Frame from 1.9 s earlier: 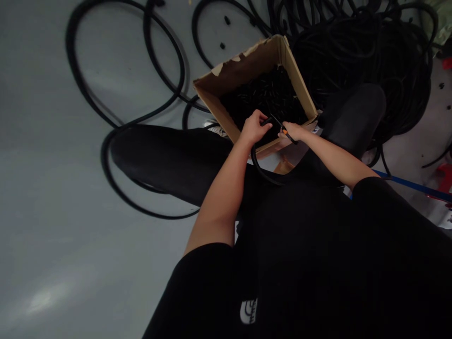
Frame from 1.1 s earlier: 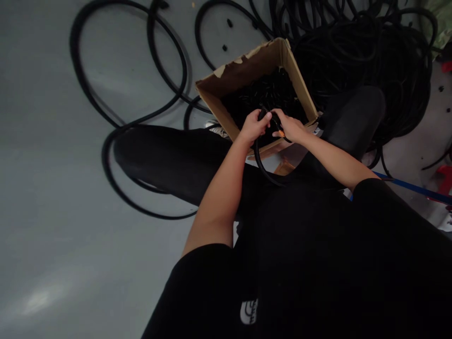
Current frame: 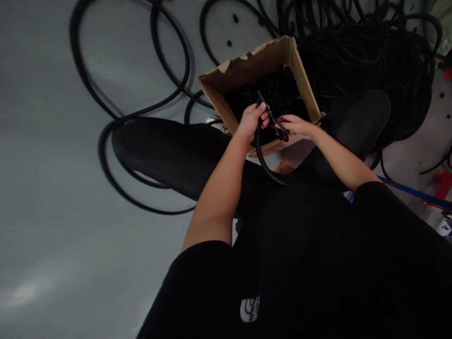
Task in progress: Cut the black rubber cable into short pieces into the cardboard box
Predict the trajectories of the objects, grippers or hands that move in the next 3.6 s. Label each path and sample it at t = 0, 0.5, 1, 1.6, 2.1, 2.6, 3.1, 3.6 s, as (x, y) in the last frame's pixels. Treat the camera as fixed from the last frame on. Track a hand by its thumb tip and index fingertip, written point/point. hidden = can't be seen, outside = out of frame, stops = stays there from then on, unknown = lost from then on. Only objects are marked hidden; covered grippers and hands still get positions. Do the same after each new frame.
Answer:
black scissors: (273, 120) (277, 121) (279, 124) (281, 126) (281, 119) (283, 123) stops
left hand: (275, 95)/(267, 108) (279, 98)/(269, 110) (277, 101)/(265, 109) (271, 121)/(266, 119) (274, 108)/(262, 110) (275, 118)/(273, 117) (270, 121)/(271, 122) (267, 120)/(268, 122)

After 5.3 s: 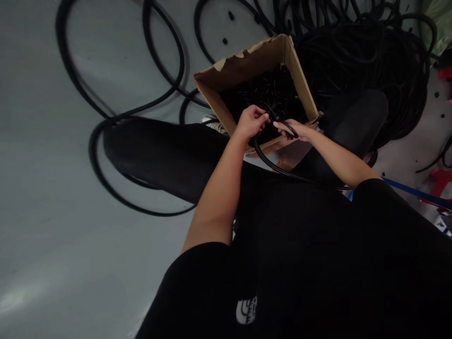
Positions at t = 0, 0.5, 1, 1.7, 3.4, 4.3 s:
long black rubber cable: (257, 149) (255, 149) (257, 147) (258, 147) (259, 148) (265, 145)

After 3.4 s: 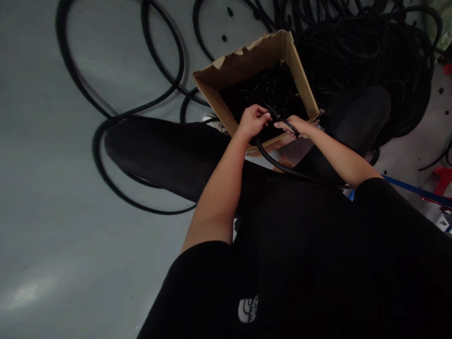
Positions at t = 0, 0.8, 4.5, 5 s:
black scissors: (283, 121) (284, 113) (378, 157) (396, 170)
long black rubber cable: (260, 147) (266, 143) (228, 159) (245, 151)
right hand: (263, 128)/(281, 127) (263, 121)/(278, 122) (370, 160)/(373, 159) (384, 167)/(387, 166)

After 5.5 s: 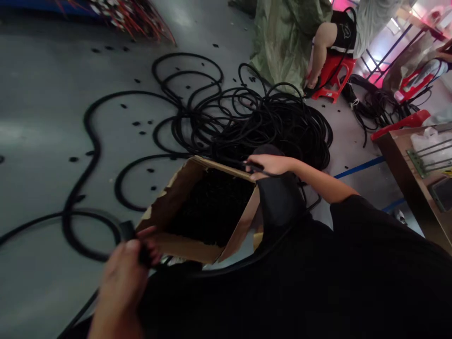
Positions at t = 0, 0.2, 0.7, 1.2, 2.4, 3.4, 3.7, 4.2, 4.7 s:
black scissors: (249, 165) (218, 191) (219, 204) (222, 205) (224, 207) (226, 207) (224, 207) (230, 210) (223, 208)
long black rubber cable: (177, 270) (197, 250) (211, 249) (206, 254) (209, 254) (212, 253) (212, 253) (211, 260) (214, 256)
left hand: (151, 229)/(161, 229) (165, 223)/(173, 220) (194, 210)/(198, 218) (195, 207)/(204, 219) (212, 215)/(209, 219) (219, 214)/(214, 220) (216, 214)/(213, 219) (222, 219)/(223, 224) (214, 215)/(216, 221)
right hand: (250, 179)/(249, 170) (219, 206)/(219, 197) (221, 215)/(224, 210) (221, 223)/(230, 211) (228, 215)/(224, 212) (225, 216)/(226, 211) (227, 214)/(225, 210) (232, 215)/(227, 214) (224, 216)/(221, 211)

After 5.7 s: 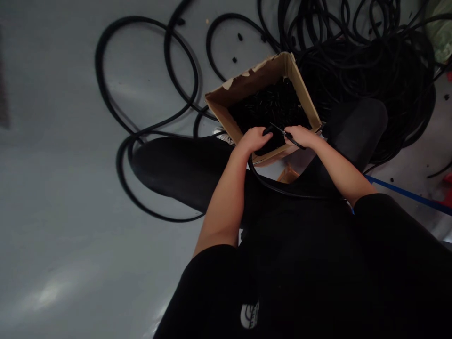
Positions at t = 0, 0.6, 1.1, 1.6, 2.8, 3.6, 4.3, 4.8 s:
long black rubber cable: (250, 163) (261, 165) (261, 162) (259, 163) (260, 161) (265, 160) stops
left hand: (270, 135)/(267, 139) (278, 142)/(278, 139) (273, 131)/(272, 127) (277, 131)/(275, 135) (270, 131)/(267, 127) (277, 134)/(267, 127) (279, 133)/(269, 128) (272, 130)/(268, 127)

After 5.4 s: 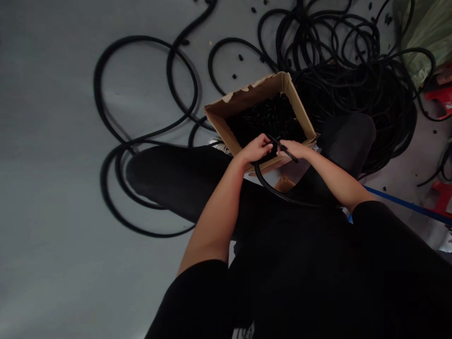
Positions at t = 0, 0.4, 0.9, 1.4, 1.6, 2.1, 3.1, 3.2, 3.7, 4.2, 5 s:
black scissors: (282, 148) (281, 147) (282, 147) (282, 148) (282, 149) (282, 144) (281, 143) (281, 143) (284, 145) (283, 142) (285, 137)
long black rubber cable: (258, 172) (257, 172) (257, 172) (258, 170) (258, 171) (264, 167) (261, 169) (261, 169) (259, 171) (256, 169) (265, 166)
left hand: (272, 149)/(268, 144) (269, 145)/(266, 143) (268, 142)/(267, 143) (270, 145)/(264, 138) (271, 146)/(264, 138) (269, 142)/(264, 138) (270, 141)/(265, 139) (269, 140)/(264, 138) (275, 142)/(266, 141) (271, 136)/(264, 138) (273, 141)/(265, 138)
right hand: (279, 154)/(278, 152) (277, 152)/(277, 149) (280, 150)/(279, 149) (279, 155)/(275, 152) (279, 155)/(275, 153) (278, 149)/(277, 148) (275, 147)/(277, 147) (275, 147)/(277, 147) (278, 151)/(278, 148) (280, 148)/(278, 146) (278, 144)/(279, 143)

